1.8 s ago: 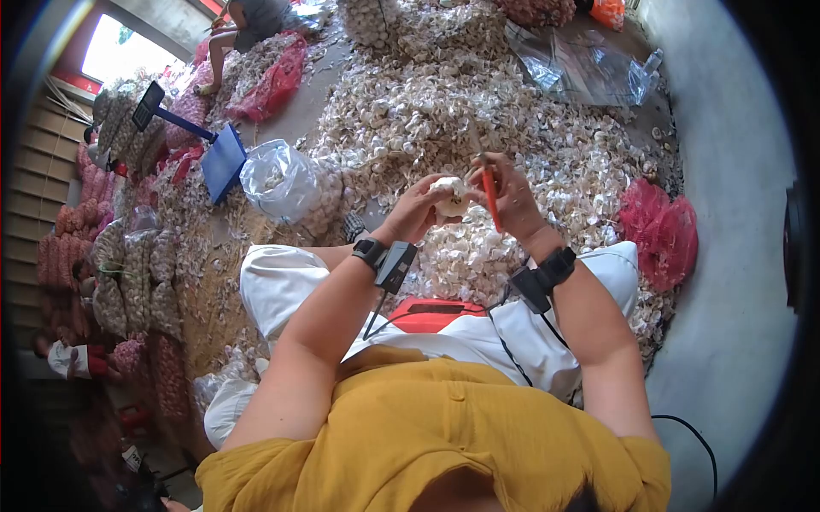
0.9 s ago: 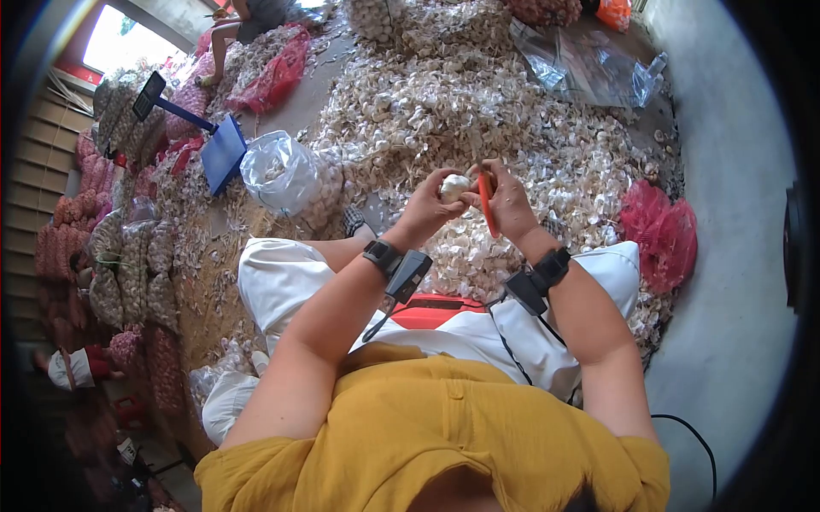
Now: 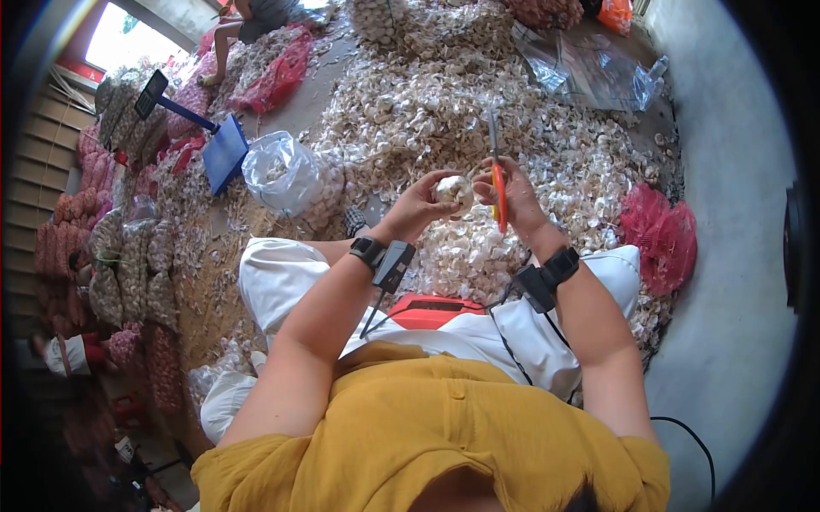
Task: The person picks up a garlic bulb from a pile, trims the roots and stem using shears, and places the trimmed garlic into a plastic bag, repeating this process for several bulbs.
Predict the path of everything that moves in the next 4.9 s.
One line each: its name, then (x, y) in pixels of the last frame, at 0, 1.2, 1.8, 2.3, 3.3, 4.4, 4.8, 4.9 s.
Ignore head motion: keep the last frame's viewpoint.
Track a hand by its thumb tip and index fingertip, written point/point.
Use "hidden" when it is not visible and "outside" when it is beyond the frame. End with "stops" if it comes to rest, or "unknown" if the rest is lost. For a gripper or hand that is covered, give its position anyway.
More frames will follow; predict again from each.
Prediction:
white garlic bulb: (454, 195) (465, 180) (460, 198) (471, 182) (476, 186) (481, 176) stops
left hand: (459, 207)/(459, 176) (467, 172)/(461, 166) (453, 176)/(454, 179) (453, 165)/(468, 178) (469, 183)/(471, 169) (458, 173)/(454, 177) (469, 166)/(474, 190) (466, 164)/(475, 188)
right hand: (479, 185)/(486, 165) (473, 195)/(483, 164) (473, 208)/(474, 170) (477, 191)/(487, 163) (482, 178)/(487, 169) (489, 175)/(501, 161) stops

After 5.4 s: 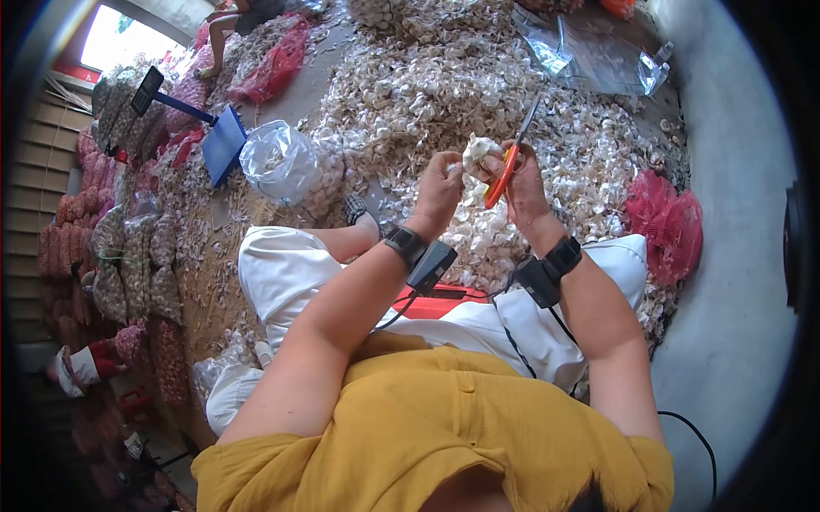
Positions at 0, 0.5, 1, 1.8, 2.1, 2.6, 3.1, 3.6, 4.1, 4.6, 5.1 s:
white garlic bulb: (482, 157) (484, 163) (479, 164) (485, 163) (483, 163) (481, 165) (483, 171) (476, 176) (474, 180) (462, 181) (463, 181)
orange-handled shears: (512, 154) (506, 159) (509, 157) (507, 157) (503, 157) (509, 157) (501, 163) (497, 161) (492, 163) (485, 169) (484, 168)
left hand: (465, 165)/(467, 167) (473, 168)/(471, 166) (453, 159)/(444, 157) (473, 168)/(471, 163) (472, 167)/(468, 165) (457, 165)/(451, 159) (470, 170)/(469, 166) (460, 158)/(456, 153) (468, 167)/(469, 166) (450, 169)/(449, 169) (447, 161)/(447, 167)
right hand: (490, 160)/(502, 143) (484, 167)/(501, 151) (486, 165)/(503, 148) (485, 164)/(502, 147) (482, 167)/(500, 150) (487, 163)/(501, 149) (483, 169)/(493, 157) (480, 172)/(488, 156) (476, 177)/(483, 153) (471, 186)/(475, 154) (471, 186)/(474, 155)

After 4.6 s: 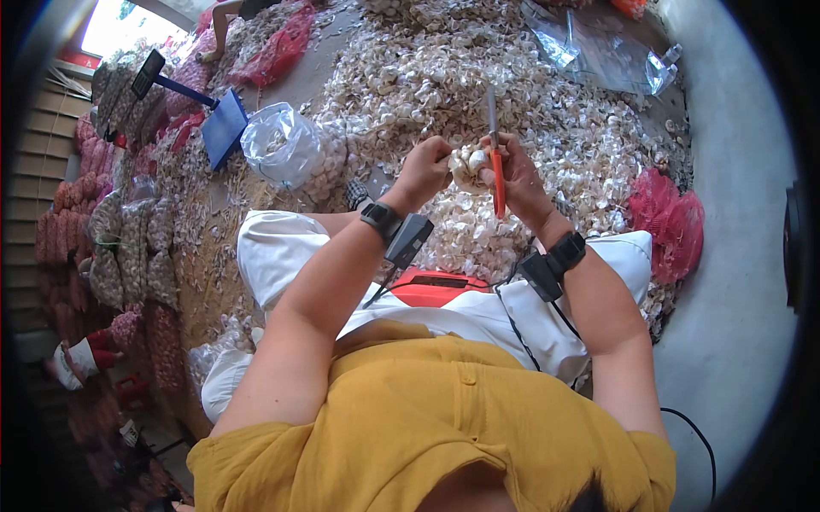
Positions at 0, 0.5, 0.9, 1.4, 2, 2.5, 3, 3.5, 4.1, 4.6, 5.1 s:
white garlic bulb: (471, 168) (473, 167) (473, 174) (464, 186) (482, 165) (480, 165) (485, 157) (483, 144) (475, 159) (470, 165) (465, 156)
orange-handled shears: (496, 156) (495, 156) (487, 171) (481, 186) (502, 153) (501, 151) (510, 145) (511, 134) (512, 161) (497, 160) (491, 155)
left hand: (459, 155)/(457, 155) (456, 147)/(456, 153) (463, 165)/(464, 168) (456, 171)/(457, 172) (472, 166)/(470, 182) (469, 170)/(472, 182) (467, 160)/(471, 169) (463, 150)/(462, 148) (463, 168)/(468, 177) (453, 167)/(460, 183) (447, 162)/(452, 172)
right hand: (481, 172)/(485, 141) (480, 173)/(484, 141) (477, 182)/(478, 152) (472, 191)/(471, 162) (485, 166)/(492, 141) (485, 166)/(491, 140) (493, 154)/(497, 135) (491, 143)/(502, 122) (473, 173)/(509, 143) (462, 179)/(493, 147) (458, 169)/(487, 143)

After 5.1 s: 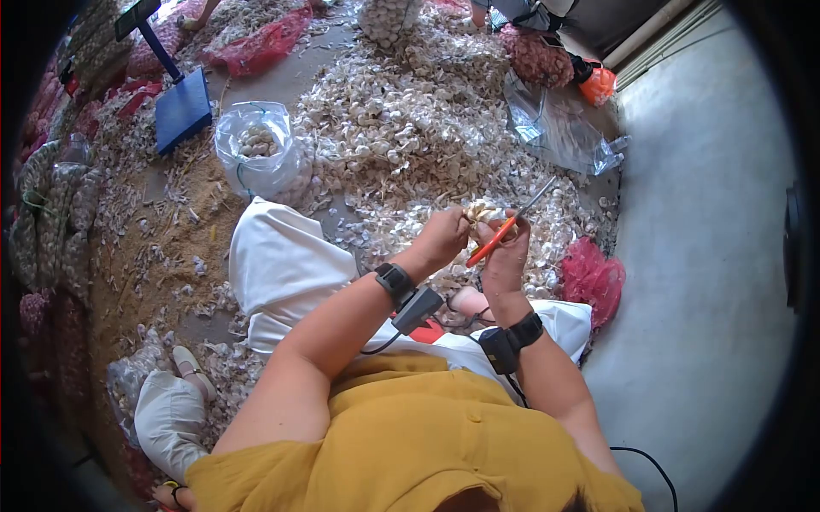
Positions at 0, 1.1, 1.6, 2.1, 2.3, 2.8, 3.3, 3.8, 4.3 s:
white garlic bulb: (484, 218) (479, 233) (487, 227) (473, 218) (466, 222) (472, 235) (480, 244) (468, 253) (473, 239)
orange-handled shears: (510, 223) (508, 231) (515, 234) (502, 229) (495, 230) (501, 229) (493, 232) (498, 242) (496, 243)
left hand: (465, 219)/(463, 228) (469, 226)/(457, 227) (463, 224)/(461, 228) (449, 206)/(455, 218) (453, 210)/(454, 216) (457, 210)/(461, 207) (471, 225)/(471, 232) (449, 234)/(447, 233) (474, 235)/(483, 227)
right hand: (481, 228)/(506, 212) (486, 239)/(504, 221) (493, 235)/(509, 217) (484, 228)/(495, 216) (482, 231)/(482, 216) (480, 242)/(496, 216) (471, 254)/(486, 219) (473, 268)/(486, 226) (471, 258)/(495, 223)

